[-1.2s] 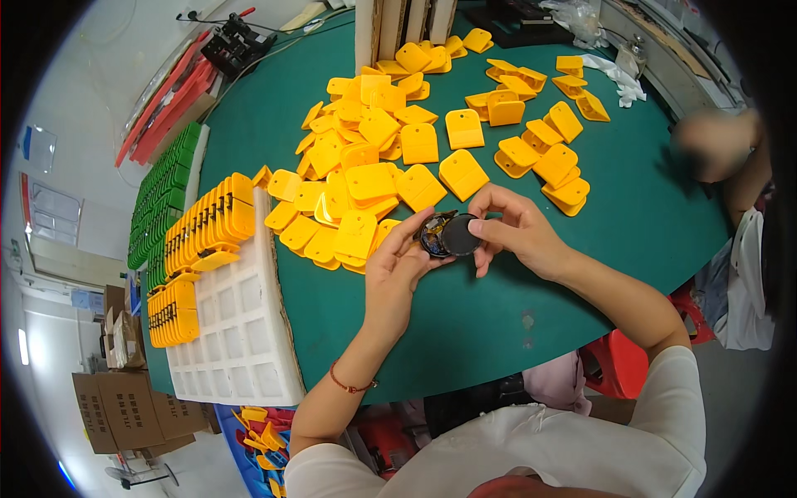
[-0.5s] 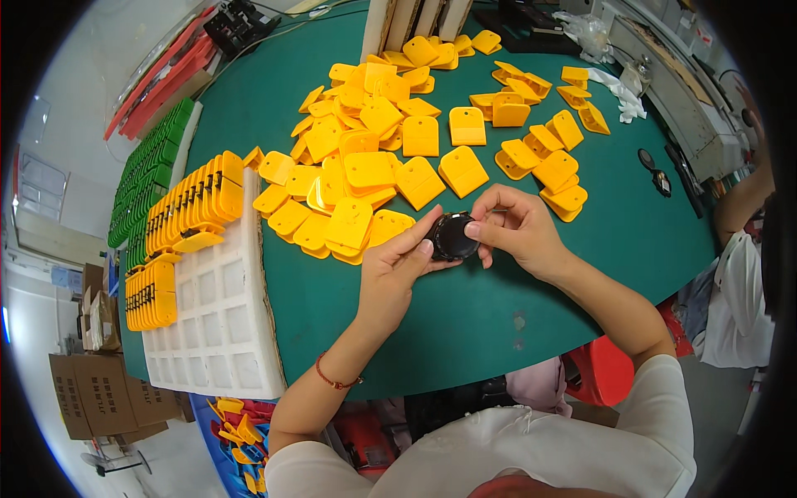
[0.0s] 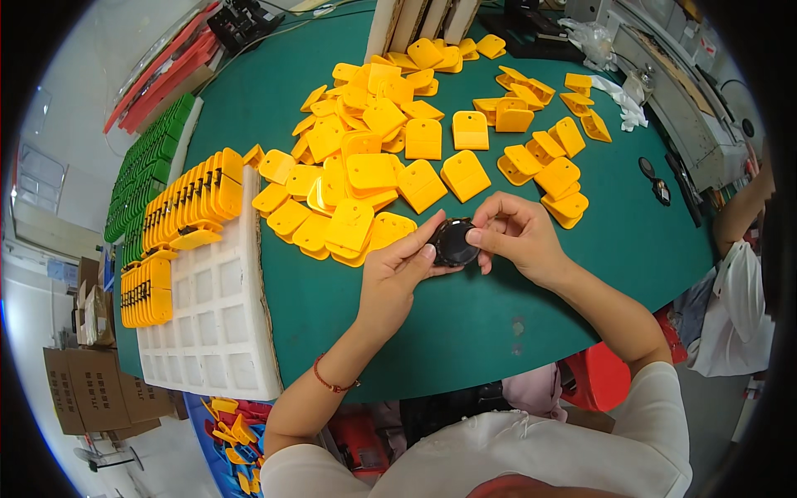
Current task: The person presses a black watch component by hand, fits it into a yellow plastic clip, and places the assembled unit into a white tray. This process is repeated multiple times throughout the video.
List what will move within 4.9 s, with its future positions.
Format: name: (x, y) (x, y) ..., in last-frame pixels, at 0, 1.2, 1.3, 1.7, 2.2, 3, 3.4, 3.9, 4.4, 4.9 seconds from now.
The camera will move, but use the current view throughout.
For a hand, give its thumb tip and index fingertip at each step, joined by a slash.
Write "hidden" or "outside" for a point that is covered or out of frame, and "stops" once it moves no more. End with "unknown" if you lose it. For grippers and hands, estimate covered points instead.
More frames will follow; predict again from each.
round black watch component: (455, 242) (470, 280) (470, 283) (472, 280) (467, 280) (456, 255) (456, 266) (459, 270) (452, 259) (450, 257)
yellow plastic clip: (464, 176) (464, 176) (464, 176) (464, 176) (464, 176) (464, 176) (464, 176) (464, 176) (464, 176) (470, 208)
left hand: (431, 248)/(442, 217) (458, 285)/(468, 261) (459, 289)/(469, 265) (460, 291)/(471, 262) (464, 287)/(472, 264) (450, 264)/(438, 242) (448, 270)/(440, 258) (450, 273)/(441, 265) (443, 262)/(435, 246) (441, 259)/(437, 239)
right hand: (472, 237)/(477, 231) (480, 284)/(491, 273) (480, 286)/(489, 276) (481, 289)/(490, 278) (479, 289)/(486, 276) (466, 261)/(466, 239) (468, 261)/(471, 254) (471, 262)/(471, 255) (482, 218)/(472, 188) (481, 212)/(466, 174)

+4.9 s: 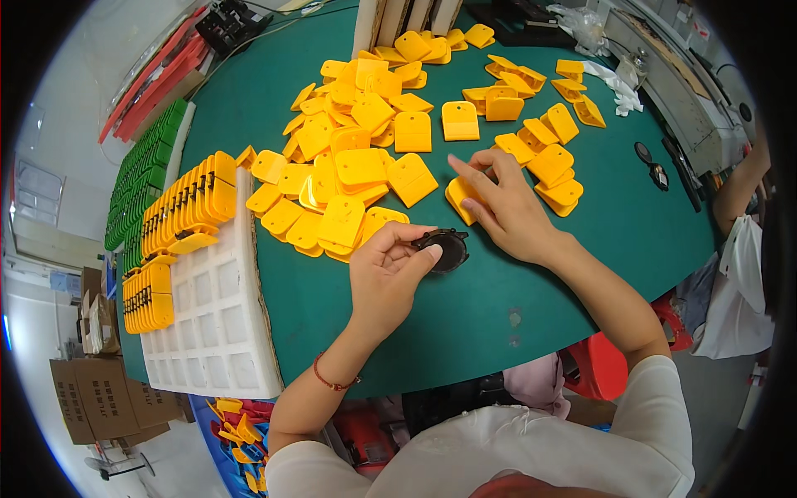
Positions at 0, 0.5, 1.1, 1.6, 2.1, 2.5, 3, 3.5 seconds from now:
round black watch component: (443, 249) (431, 237) (411, 222) (421, 223) (400, 233) (440, 238) (447, 242) (430, 249)
yellow plastic clip: (463, 199) (474, 182) (476, 173) (454, 217) (399, 269) (432, 270) (438, 271) (430, 274)
yellow plastic clip: (550, 164) (550, 164) (550, 164) (550, 164) (546, 165) (478, 196) (471, 216) (456, 225)
left hand: (434, 251)/(430, 232) (422, 240)/(416, 223) (409, 231)/(397, 210) (420, 239)/(408, 217) (384, 231)/(392, 198) (455, 260)/(439, 218) (461, 261)/(444, 223) (449, 256)/(431, 226)
right hand: (475, 203)/(457, 165) (480, 191)/(484, 162) (487, 183)/(491, 154) (469, 217)/(477, 207) (556, 156)/(571, 147) (490, 184)/(502, 161) (480, 204)/(507, 194) (474, 213)/(482, 186)

